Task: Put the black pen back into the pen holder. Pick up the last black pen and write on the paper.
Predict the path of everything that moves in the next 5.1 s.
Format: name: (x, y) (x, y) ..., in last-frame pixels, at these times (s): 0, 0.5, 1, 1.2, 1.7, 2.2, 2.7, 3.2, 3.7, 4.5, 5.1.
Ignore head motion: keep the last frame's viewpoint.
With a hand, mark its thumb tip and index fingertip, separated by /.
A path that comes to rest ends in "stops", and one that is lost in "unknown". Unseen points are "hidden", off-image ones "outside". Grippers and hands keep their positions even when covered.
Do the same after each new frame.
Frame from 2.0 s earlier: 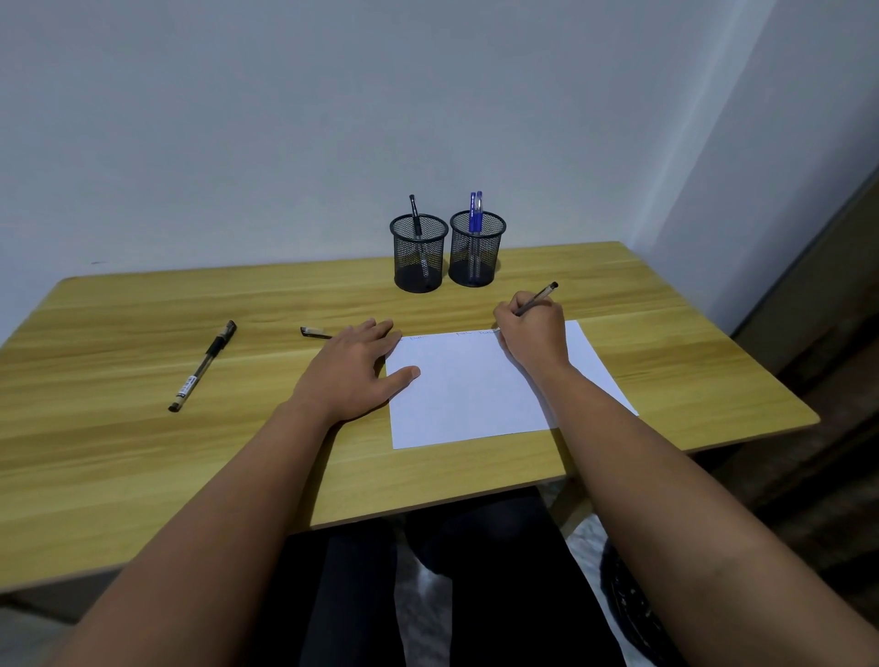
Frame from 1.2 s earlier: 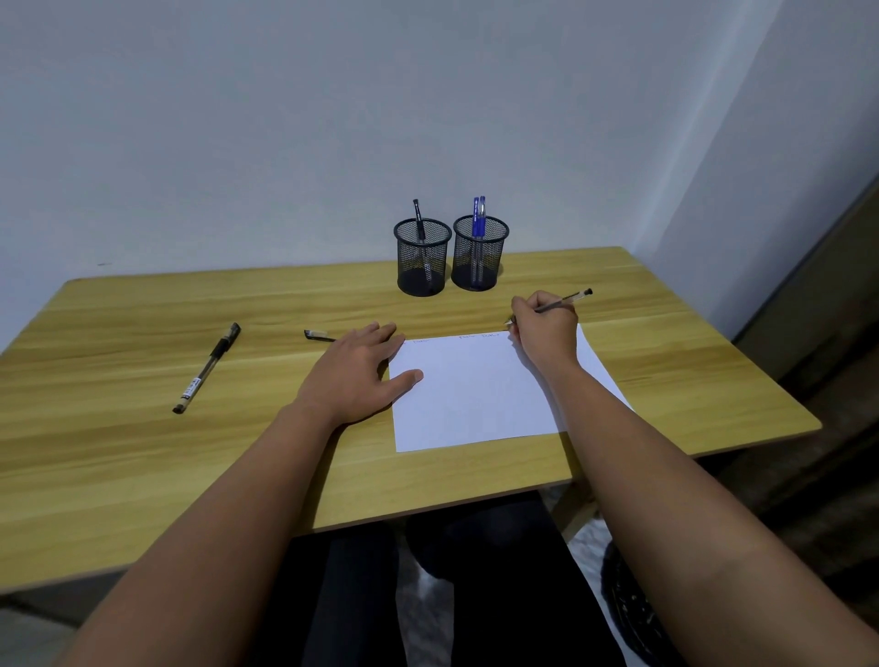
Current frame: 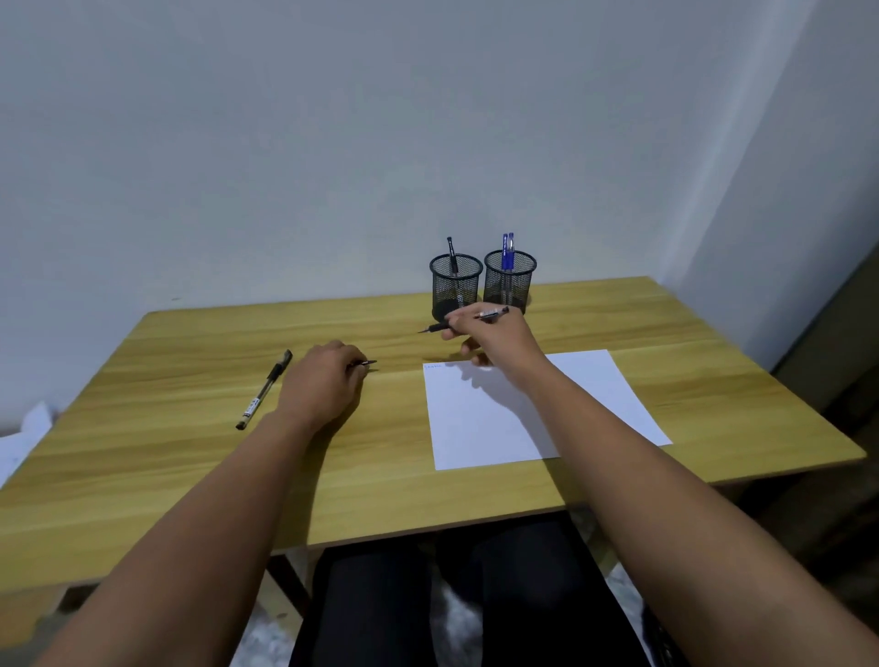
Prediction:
black gel pen: (464, 320) (451, 322) (462, 315) (458, 321) (446, 287) (465, 223) (454, 270) stops
black pen with white label: (265, 389) (265, 389) (265, 389) (265, 389) (265, 389) (265, 389) (265, 389) (261, 394) (308, 373) (440, 254) (442, 258)
black pen cap: (363, 363) (387, 339) (398, 331) (413, 330) hidden hidden hidden hidden hidden hidden hidden
left hand: (363, 364)/(363, 364) (385, 343)/(394, 340) (396, 336)/(402, 331) (406, 333)/(412, 328) (416, 264)/(419, 263) (470, 293)/(422, 251) (448, 287)/(425, 268) (266, 369)/(294, 362) (279, 364)/(283, 363) (405, 284)/(410, 297) (423, 272)/(411, 299)
right hand: (454, 321)/(449, 322) (441, 326)/(438, 326) (454, 316)/(449, 320) (446, 320)/(439, 323) (453, 294)/(447, 289) (459, 227)/(469, 232) (461, 251)/(455, 255) (340, 340)/(336, 347) (318, 375)/(320, 378) (428, 251)/(420, 272) (442, 256)/(427, 272)

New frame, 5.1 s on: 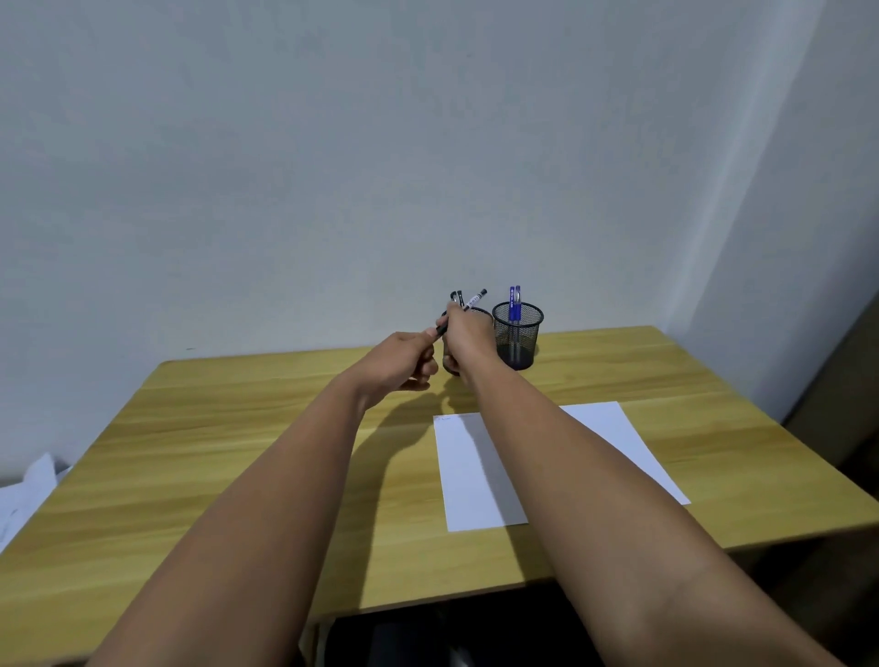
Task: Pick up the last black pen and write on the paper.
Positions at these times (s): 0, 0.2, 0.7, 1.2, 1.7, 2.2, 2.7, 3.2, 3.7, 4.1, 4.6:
black pen with white label: (455, 316) (440, 323) (527, 319) (601, 354) (600, 389) (594, 392) stops
black pen cap: hidden hidden (382, 367) (378, 401) (382, 411) stops
left hand: (435, 328)/(424, 355) (422, 334)/(410, 357) (386, 371)/(380, 399) (377, 405)/(368, 395) (461, 446)/(449, 413) stops
right hand: (453, 312)/(439, 328) (439, 317)/(425, 331) (522, 329)/(510, 324) (575, 352)/(567, 354) (561, 375)/(566, 402) (553, 383)/(569, 405) (553, 392)/(564, 410) (554, 393)/(567, 416) (558, 396)/(569, 416) (564, 397)/(577, 417) (565, 396)/(579, 416)

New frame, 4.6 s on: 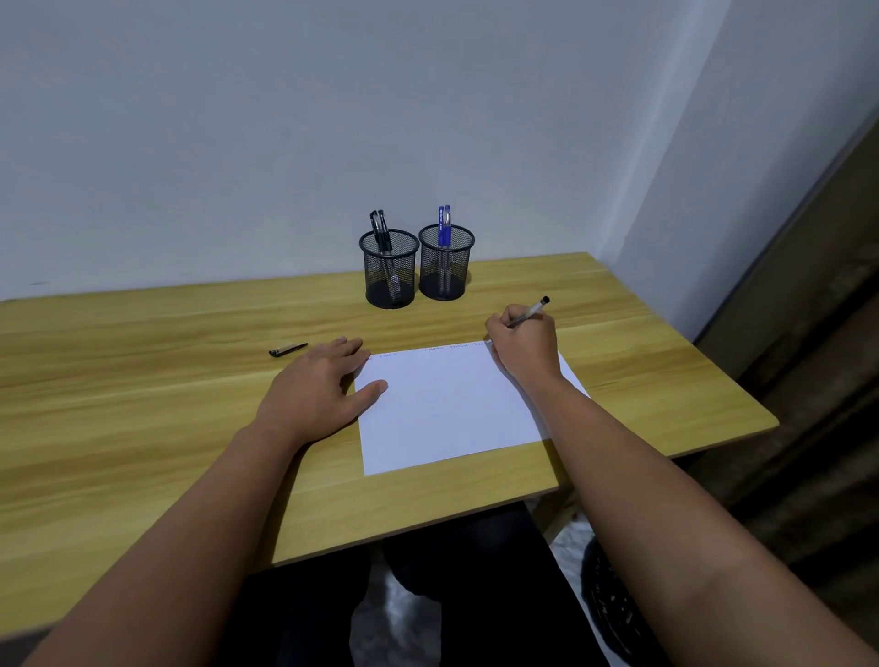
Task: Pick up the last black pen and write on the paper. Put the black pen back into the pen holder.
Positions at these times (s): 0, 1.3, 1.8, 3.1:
black pen with white label: (519, 319) (551, 286) (424, 305) (402, 331)
left hand: (380, 385)/(369, 351) (338, 356)/(334, 336) (286, 350)/(291, 348) (355, 296)/(374, 310)
right hand: (494, 325)/(507, 345) (516, 262)/(522, 289) (418, 303)/(414, 306) (401, 337)/(400, 340)

